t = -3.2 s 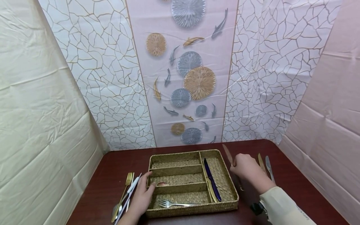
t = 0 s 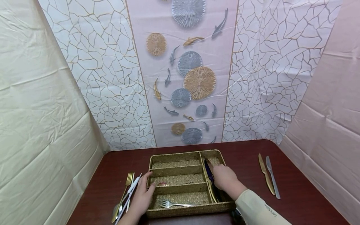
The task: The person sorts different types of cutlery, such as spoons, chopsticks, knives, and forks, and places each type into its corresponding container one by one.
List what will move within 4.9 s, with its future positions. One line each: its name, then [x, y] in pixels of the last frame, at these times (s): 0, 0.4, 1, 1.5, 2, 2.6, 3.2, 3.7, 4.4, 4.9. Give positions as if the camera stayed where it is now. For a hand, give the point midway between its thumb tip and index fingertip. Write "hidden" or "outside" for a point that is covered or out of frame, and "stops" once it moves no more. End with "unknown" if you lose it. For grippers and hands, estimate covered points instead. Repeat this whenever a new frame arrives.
right hand: [217, 173] [220, 177] [216, 172] [220, 175] [230, 167] [255, 171] [265, 174] [266, 175] [268, 176] [264, 177]

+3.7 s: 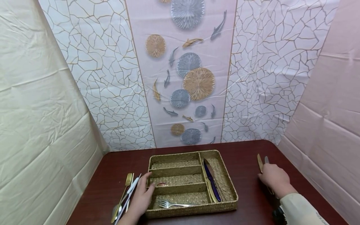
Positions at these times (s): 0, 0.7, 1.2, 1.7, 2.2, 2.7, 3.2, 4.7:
gold knife: [264, 174] [263, 175] [260, 175] [249, 172] [242, 169] [233, 166] [222, 169] [214, 179]
right hand: [264, 175] [266, 176] [263, 177] [254, 175] [247, 172] [240, 169] [231, 171] [221, 178]

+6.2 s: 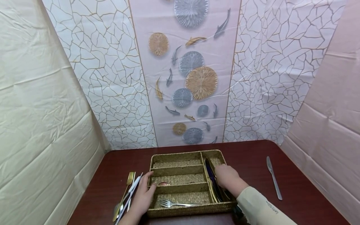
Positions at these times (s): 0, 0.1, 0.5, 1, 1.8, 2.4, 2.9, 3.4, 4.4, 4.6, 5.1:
silver knife: [274, 178] [274, 178] [274, 178] [274, 178] [274, 178] [274, 178] [274, 179] [274, 179] [260, 178] [254, 174] [241, 168]
right hand: [223, 179] [223, 179] [223, 177] [225, 168] [257, 167] [270, 174] [273, 178] [277, 181] [263, 180] [258, 177] [247, 171]

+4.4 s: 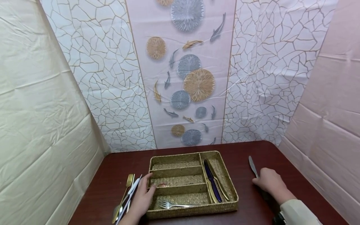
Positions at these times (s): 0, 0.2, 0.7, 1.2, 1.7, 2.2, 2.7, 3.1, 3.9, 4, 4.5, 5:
silver knife: [258, 178] [252, 174] [238, 168] [220, 168] [217, 175] [216, 177] [216, 178] stops
right hand: [261, 180] [255, 177] [244, 171] [228, 173] [224, 178] [221, 178] [221, 180] [220, 179] [220, 178] [220, 177] [220, 177] [221, 171]

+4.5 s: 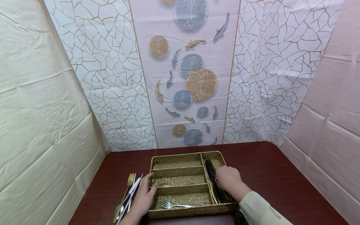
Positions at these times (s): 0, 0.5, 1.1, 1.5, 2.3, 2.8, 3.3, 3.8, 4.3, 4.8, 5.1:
gold fork: [124, 196] [124, 196] [124, 196] [124, 196] [124, 196] [124, 196] [124, 196] [125, 195] [125, 195] [134, 184] [146, 181]
left hand: [159, 176] [159, 176] [159, 176] [159, 176] [152, 172] [133, 181] [132, 191] [131, 194] [130, 192] [140, 182] [153, 180]
right hand: [222, 177] [223, 171] [229, 168] stops

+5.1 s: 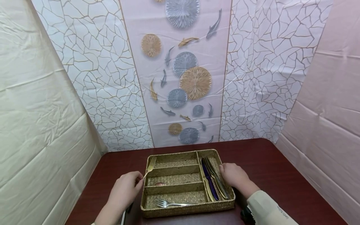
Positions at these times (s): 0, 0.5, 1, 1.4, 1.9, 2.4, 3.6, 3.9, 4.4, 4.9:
gold fork: [141, 181] [162, 187] [173, 193] [176, 199] [175, 204] [175, 204] [173, 207] stops
left hand: [148, 180] [171, 183] [183, 191] [185, 197] [183, 201] [183, 203] [152, 184] [134, 192] [131, 196] [131, 198]

